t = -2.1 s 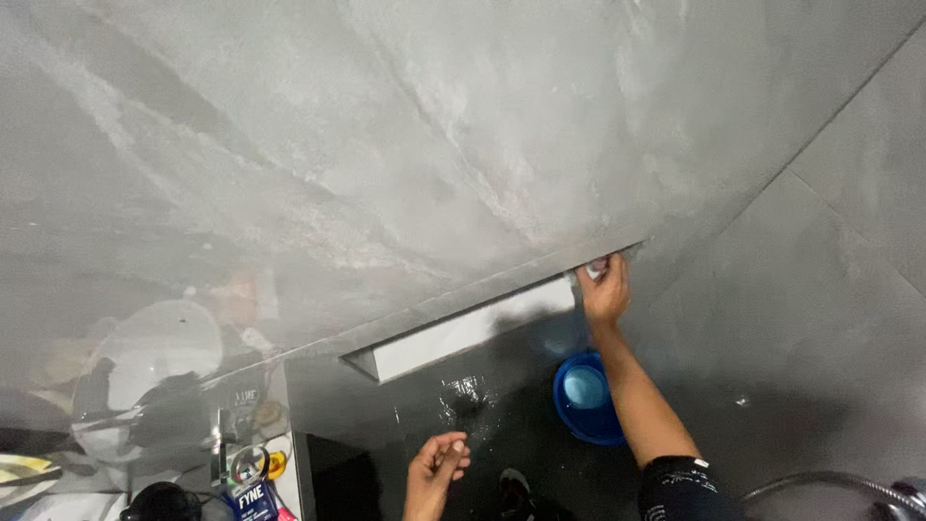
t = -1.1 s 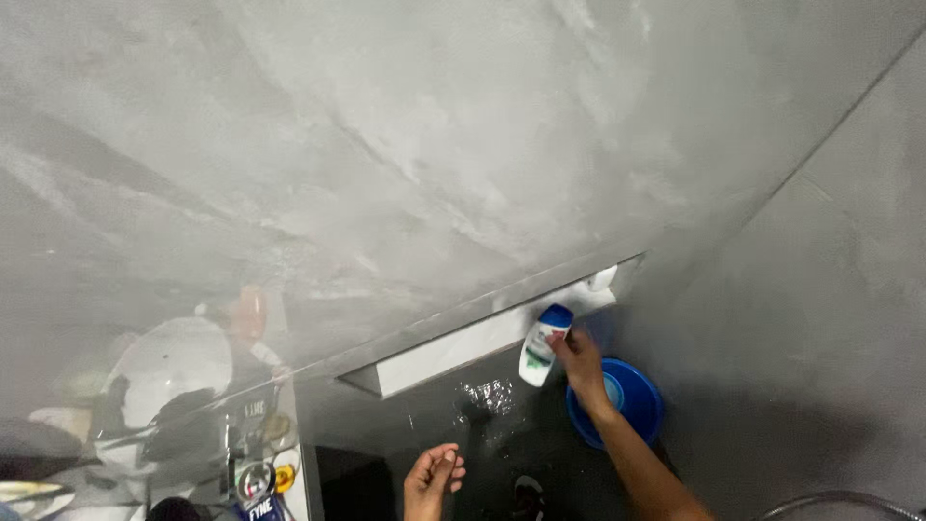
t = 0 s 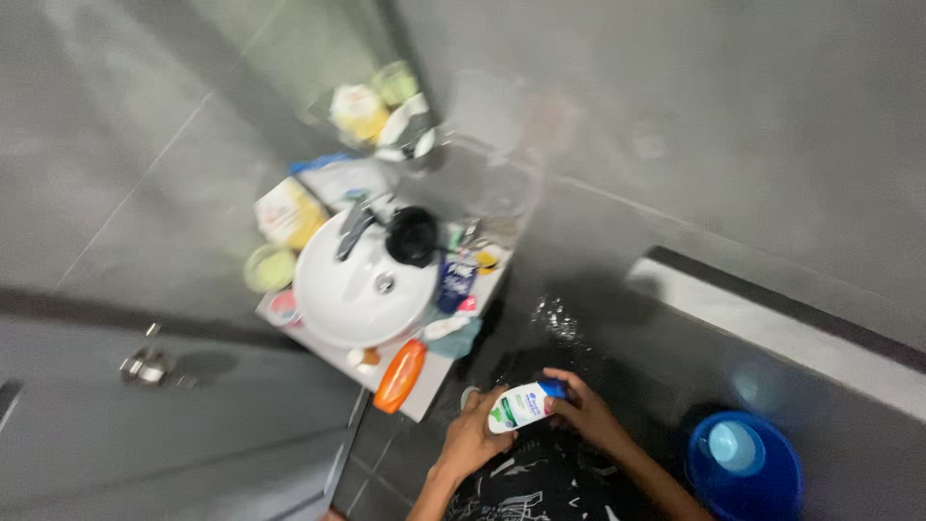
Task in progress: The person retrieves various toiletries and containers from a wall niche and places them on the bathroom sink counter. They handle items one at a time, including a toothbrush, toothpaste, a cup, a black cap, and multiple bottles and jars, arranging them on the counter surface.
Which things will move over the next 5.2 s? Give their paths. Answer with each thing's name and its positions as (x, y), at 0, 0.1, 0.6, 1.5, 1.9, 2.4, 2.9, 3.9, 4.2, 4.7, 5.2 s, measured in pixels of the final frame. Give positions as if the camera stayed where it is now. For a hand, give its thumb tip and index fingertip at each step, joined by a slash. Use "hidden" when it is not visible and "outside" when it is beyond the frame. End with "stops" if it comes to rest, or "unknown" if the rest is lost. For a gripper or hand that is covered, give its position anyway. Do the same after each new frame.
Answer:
white shampoo bottle with dark blue cap: (524, 405) (503, 406) (304, 394) (282, 330) stops
white pump bottle with light blue top: outside outside outside outside outside outside outside outside outside (684, 379) (386, 383)
left hand: (512, 437)/(502, 386) (495, 438)/(483, 391) (347, 408)/(315, 399) (339, 381)/(337, 377) (413, 348)/(414, 353) (597, 377)/(603, 367) (700, 405)/(706, 392) (672, 400)/(669, 390) (647, 399)/(645, 390) (565, 387)/(566, 371) (410, 406)/(390, 373)
right hand: (546, 399)/(546, 373) (528, 404)/(526, 381) (434, 395)/(432, 383) (438, 380)/(434, 366) (474, 366)/(472, 356) (603, 374)/(604, 355) (913, 393)/outside (923, 360)/outside (914, 370)/outside (675, 386)/(706, 375) (428, 397)/(422, 358)

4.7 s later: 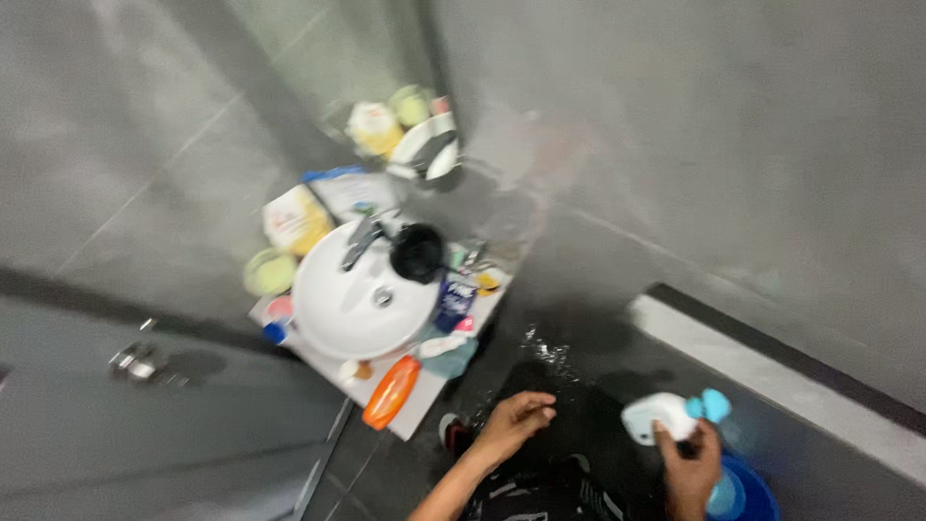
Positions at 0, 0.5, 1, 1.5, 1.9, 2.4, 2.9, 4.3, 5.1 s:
white pump bottle with light blue top: (668, 417) (372, 399) (311, 395) (317, 370) (318, 358) stops
left hand: (553, 417)/(554, 400) (397, 424)/(379, 389) (345, 402)/(323, 398) (357, 377)/(330, 380) (347, 396)/(328, 391) (403, 398)/(399, 389) (456, 386)/(461, 377) (691, 416)/(695, 413) (687, 406)/(690, 404)
right hand: (660, 424)/(690, 415) (415, 416)/(413, 376) (391, 402)/(382, 384) (428, 389)/(418, 371) (417, 387)/(407, 371) (426, 389)/(418, 372) (490, 388)/(489, 369) (849, 339)/(889, 341) (811, 358)/(861, 360)

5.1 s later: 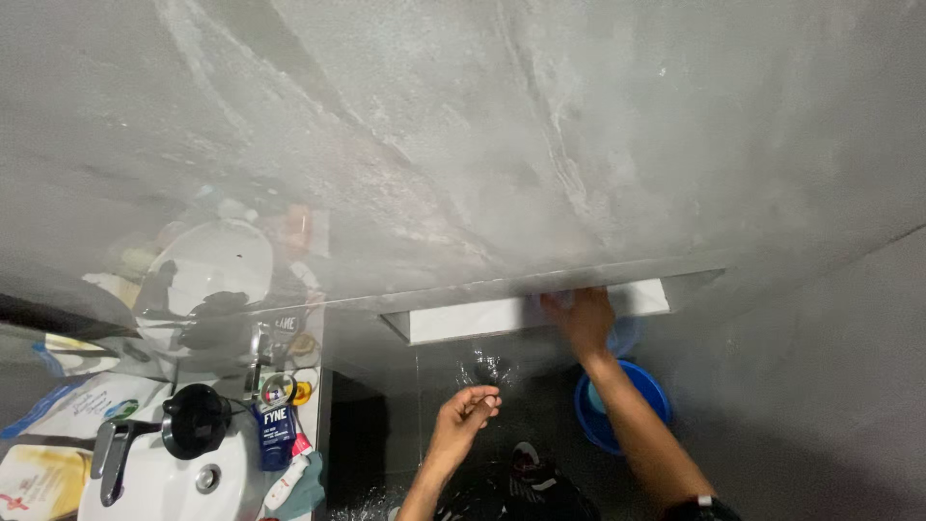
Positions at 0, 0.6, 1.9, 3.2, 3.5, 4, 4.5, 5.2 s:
square purple soap dispenser: (558, 300) (470, 427) outside outside stops
square purple soap dispenser: hidden hidden hidden hidden hidden hidden (588, 258) (561, 275)
left hand: (489, 401)/(496, 393) (485, 444)/(469, 404) outside outside outside outside (435, 433)/(436, 425) (435, 385)/(429, 375)
right hand: (542, 294)/(569, 272) (481, 418)/(483, 391) outside outside/(292, 517) outside/(317, 513) (460, 404)/(462, 387) (594, 266)/(618, 259) (549, 272)/(579, 265)

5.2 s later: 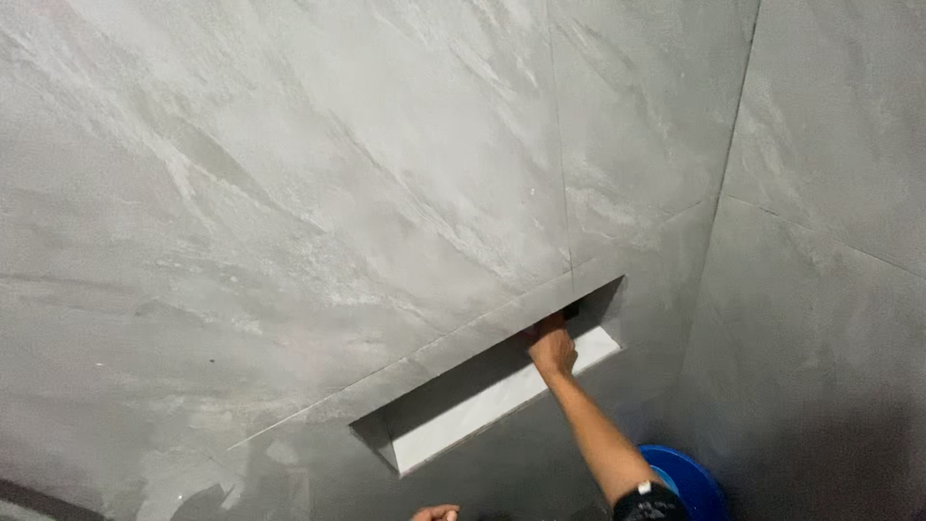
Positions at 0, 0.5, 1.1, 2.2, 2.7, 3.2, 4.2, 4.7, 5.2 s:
square purple soap dispenser: (532, 334) (523, 355) (417, 484) outside stops
round purple bottle with white pump: (550, 306) (550, 306) hidden hidden hidden hidden hidden (505, 338) (445, 444)
left hand: (455, 489)/(447, 482) (461, 473)/(439, 453) (448, 512)/(416, 471) outside outside (470, 501)/(466, 479) (512, 344)/(508, 333) (504, 371)/(483, 348) (472, 448)/(455, 431)
right hand: (522, 335)/(545, 320) (513, 369)/(533, 342) (436, 494)/(432, 453) outside outside (515, 416)/(513, 405) (523, 308)/(538, 300) (502, 345)/(512, 328) (476, 459)/(467, 425)

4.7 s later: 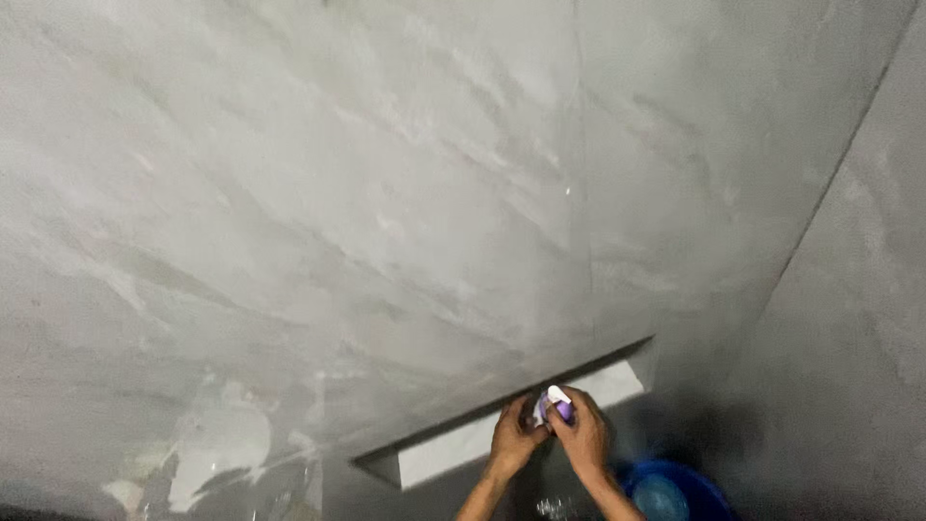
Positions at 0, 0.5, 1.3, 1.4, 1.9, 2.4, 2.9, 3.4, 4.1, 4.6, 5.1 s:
round purple bottle with white pump: (557, 408) (484, 517) outside outside outside outside stops
small dark bottle with black cap: hidden hidden hidden hidden hidden hidden hidden hidden hidden (565, 471) outside
left hand: (545, 431)/(527, 397) (500, 519)/(484, 489) outside outside outside outside outside (543, 489)/(538, 457) (560, 460)/(561, 438) (565, 502)/(551, 445) outside
right hand: (549, 406)/(563, 389) outside/(497, 485) outside outside outside outside outside (626, 385)/(643, 378) (623, 366)/(645, 359) (562, 479)/(581, 448) outside

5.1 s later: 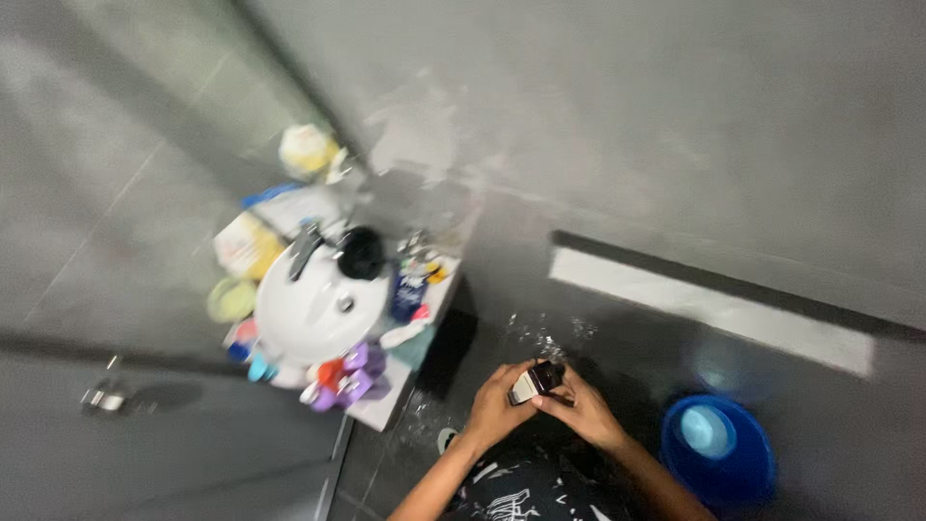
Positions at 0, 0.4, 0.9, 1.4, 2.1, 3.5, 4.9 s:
small dark bottle with black cap: (535, 382) (405, 428) (342, 422) (350, 411) stops
small white bottle: (402, 334) (402, 334) (402, 334) (402, 334) (414, 331) (426, 346) (390, 345)
teal cloth: (414, 349) (414, 349) (414, 349) (414, 349) (433, 343) (437, 328) (464, 377)
left hand: (537, 401)/(533, 360) (420, 442)/(403, 416) (365, 433)/(341, 413) (404, 461)/(397, 465) (414, 347)/(407, 326) (421, 352)/(426, 340) (450, 374)/(458, 371)
right hand: (537, 400)/(542, 367) (423, 442)/(428, 397) (415, 408)/(413, 399) (444, 355)/(444, 343) (430, 338)/(429, 340) (449, 328)/(446, 314) (469, 361)/(468, 355)

